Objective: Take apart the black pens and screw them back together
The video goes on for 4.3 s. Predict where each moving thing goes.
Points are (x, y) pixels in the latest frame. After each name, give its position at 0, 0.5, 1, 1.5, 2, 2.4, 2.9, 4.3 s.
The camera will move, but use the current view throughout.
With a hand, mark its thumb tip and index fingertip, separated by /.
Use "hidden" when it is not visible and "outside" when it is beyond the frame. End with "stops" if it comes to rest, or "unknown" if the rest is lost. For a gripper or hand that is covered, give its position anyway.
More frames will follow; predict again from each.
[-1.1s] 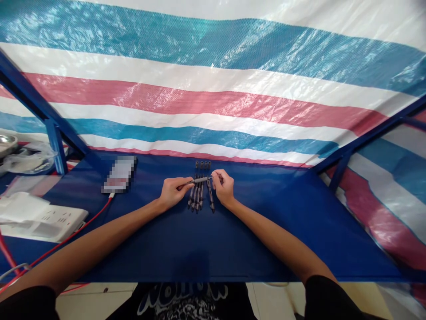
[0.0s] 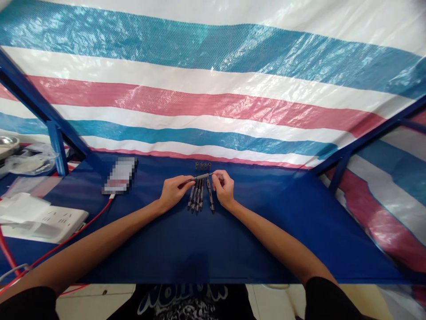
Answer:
left hand: (195, 182)/(195, 179) (195, 183)/(195, 179) (196, 184)/(198, 180) (189, 183)/(198, 182) (188, 188)/(196, 185) (192, 180)/(193, 183) (191, 185)/(188, 190) (195, 185)/(184, 194)
right hand: (214, 175)/(212, 176) (209, 177)/(207, 176) (204, 183)/(201, 181) (199, 183)/(200, 188) (198, 182)/(211, 194) (199, 181)/(202, 186) (197, 188)/(203, 192) (198, 188)/(200, 186)

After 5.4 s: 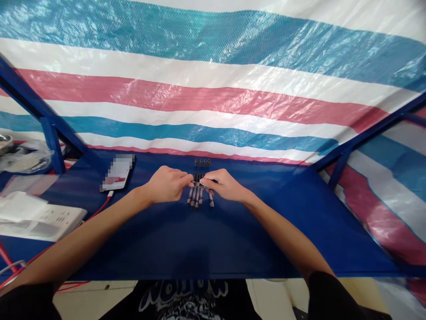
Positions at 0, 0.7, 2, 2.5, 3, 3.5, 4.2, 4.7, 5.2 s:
black pen: (198, 183) (197, 187) (195, 184) (196, 184) (196, 181) (197, 184) (193, 174) (196, 173) (197, 176)
left hand: (188, 182)/(185, 185) (189, 184)/(184, 185) (195, 185)/(185, 192) (188, 185)/(187, 188) (193, 180)/(187, 189) (189, 184)/(187, 186) (185, 169)/(185, 172) (190, 173)/(189, 175) (196, 177)/(197, 179)
right hand: (200, 179)/(211, 191) (196, 182)/(204, 196) (197, 185)/(200, 190) (196, 184)/(202, 193) (196, 181)/(201, 186) (197, 182)/(206, 192) (205, 175)/(212, 186) (208, 174)/(215, 185) (206, 178)/(202, 175)

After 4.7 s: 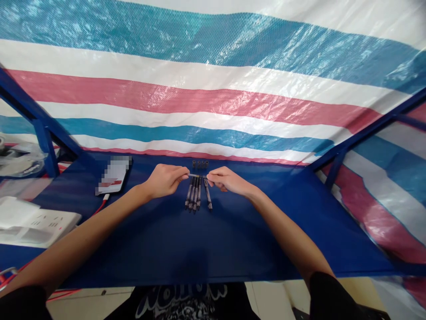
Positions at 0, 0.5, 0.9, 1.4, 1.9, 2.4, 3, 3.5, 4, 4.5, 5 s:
black pen: (193, 175) (194, 178) (194, 179) (188, 178) (189, 179) (194, 181) (195, 181) (196, 182) (196, 181) (198, 180) (197, 184)
left hand: (187, 175)/(187, 177) (193, 179)/(195, 181) (195, 181)/(197, 181) (194, 183)/(194, 178) (195, 187)/(196, 177) (198, 190)/(199, 179) (195, 185)/(195, 182) (194, 184)/(193, 184) (193, 183)/(193, 181) (196, 182)/(196, 182) (192, 185)/(192, 183)
right hand: (205, 175)/(213, 186) (203, 180)/(199, 177) (202, 181)/(199, 178) (203, 181)/(202, 177) (208, 179)/(209, 174) (202, 183)/(202, 179) (203, 180)/(202, 179) (203, 179)/(205, 184) (203, 181)/(202, 179) (202, 181)/(201, 181) (197, 188)/(204, 191)

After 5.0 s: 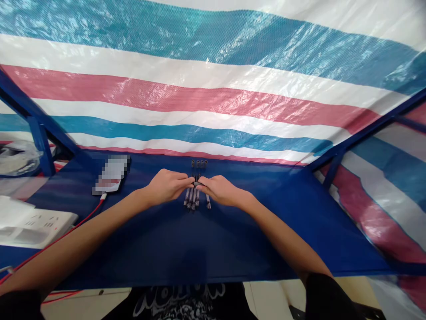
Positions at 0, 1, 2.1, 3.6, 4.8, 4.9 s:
right hand: (196, 187)/(203, 191) (193, 186)/(203, 195) (196, 185)/(199, 185) (197, 180)/(203, 193) (199, 177)/(203, 189) (200, 177)/(205, 190)

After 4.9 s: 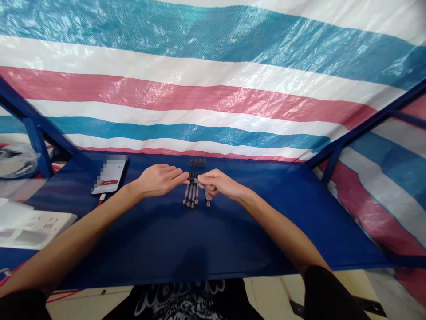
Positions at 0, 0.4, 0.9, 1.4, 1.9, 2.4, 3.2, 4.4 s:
black pen: (194, 180) (192, 180) (194, 180) (180, 164) (183, 174) (182, 171) (184, 174) (183, 198)
black pen: (207, 196) (207, 196) (207, 196) (207, 196) (207, 196) (207, 196) (207, 196) (199, 177)
black pen cap: hidden hidden hidden (219, 162) (213, 161) (210, 162) stops
left hand: (187, 182)/(185, 177) (189, 181)/(185, 178) (188, 183)/(189, 178) (177, 166)/(177, 165) (181, 175)/(184, 173) (182, 173)/(185, 173) (187, 175)/(184, 182) (189, 184)/(189, 181)
right hand: (198, 175)/(204, 188) (195, 179)/(197, 186) (196, 180)/(204, 191) (214, 163)/(215, 165) (212, 161)/(209, 161) (211, 160)/(208, 161) (211, 167)/(213, 173) (197, 180)/(195, 178)

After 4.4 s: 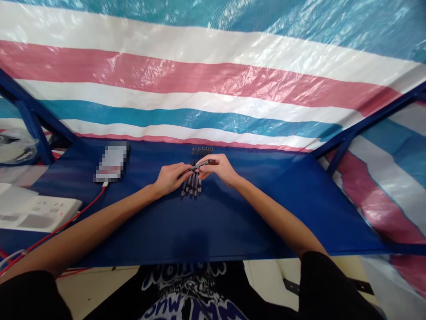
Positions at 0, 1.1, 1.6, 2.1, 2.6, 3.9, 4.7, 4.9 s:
black pen: (203, 164) (193, 174) (193, 173) stops
left hand: (191, 173)/(192, 169) (184, 175)/(189, 175) (186, 173)/(187, 175) (190, 171)/(186, 175) (188, 169)/(185, 173) stops
right hand: (200, 168)/(198, 166) (192, 176)/(204, 182) (193, 176)/(196, 176) (195, 172)/(198, 172) (193, 173)/(200, 177) stops

